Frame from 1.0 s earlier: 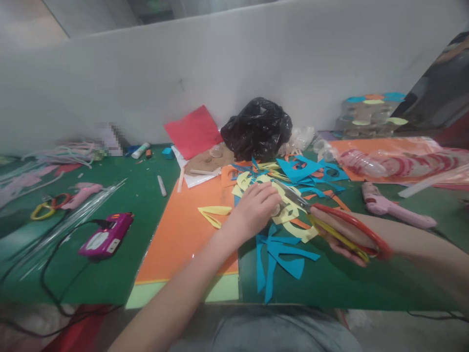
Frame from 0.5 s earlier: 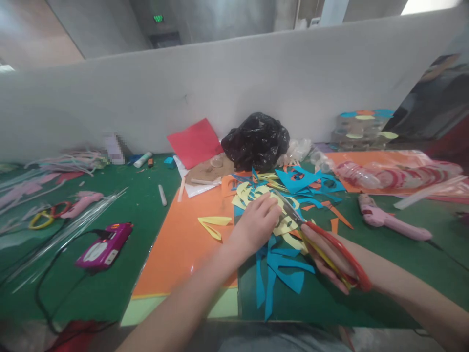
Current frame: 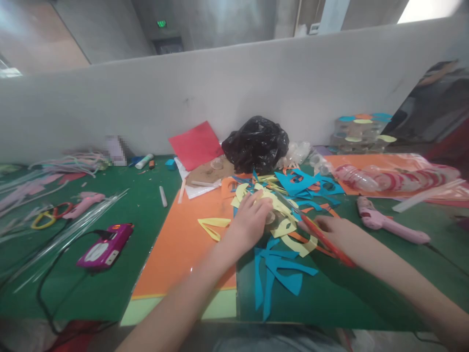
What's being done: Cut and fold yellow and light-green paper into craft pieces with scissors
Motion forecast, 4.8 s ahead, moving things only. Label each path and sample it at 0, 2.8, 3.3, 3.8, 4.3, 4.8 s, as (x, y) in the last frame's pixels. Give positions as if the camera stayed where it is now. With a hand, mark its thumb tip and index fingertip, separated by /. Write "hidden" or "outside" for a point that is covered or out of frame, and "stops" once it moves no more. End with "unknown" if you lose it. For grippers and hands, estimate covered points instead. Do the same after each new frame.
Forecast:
small plastic cup with pale yellow paper top: (267, 213) hidden hidden (263, 205) (263, 202) (261, 181)
left hand: (259, 213)/(273, 212) (276, 212)/(281, 199) (272, 212)/(281, 198) (266, 212)/(260, 186) (264, 208)/(260, 186) (271, 189)/(259, 163)

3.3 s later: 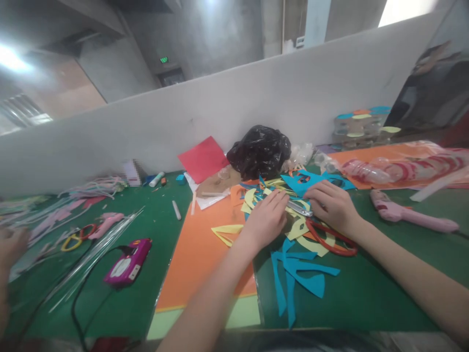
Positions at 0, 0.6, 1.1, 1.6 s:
small plastic cup with pale yellow paper top: hidden (273, 206) (273, 203) (267, 182)
left hand: (283, 213)/(290, 198) (277, 213)/(267, 188) (274, 209)/(267, 188) (278, 188)/(263, 165)

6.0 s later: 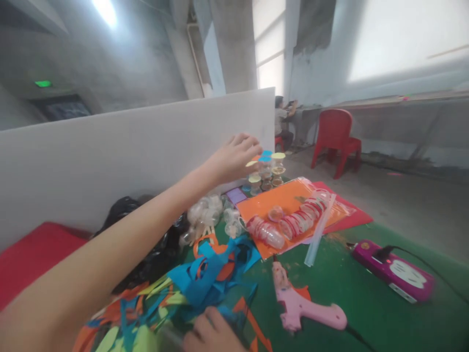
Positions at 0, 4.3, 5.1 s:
small clear plastic cup: hidden (222, 229) outside
left hand: (259, 164)/(258, 157) (224, 237)/(221, 219) outside

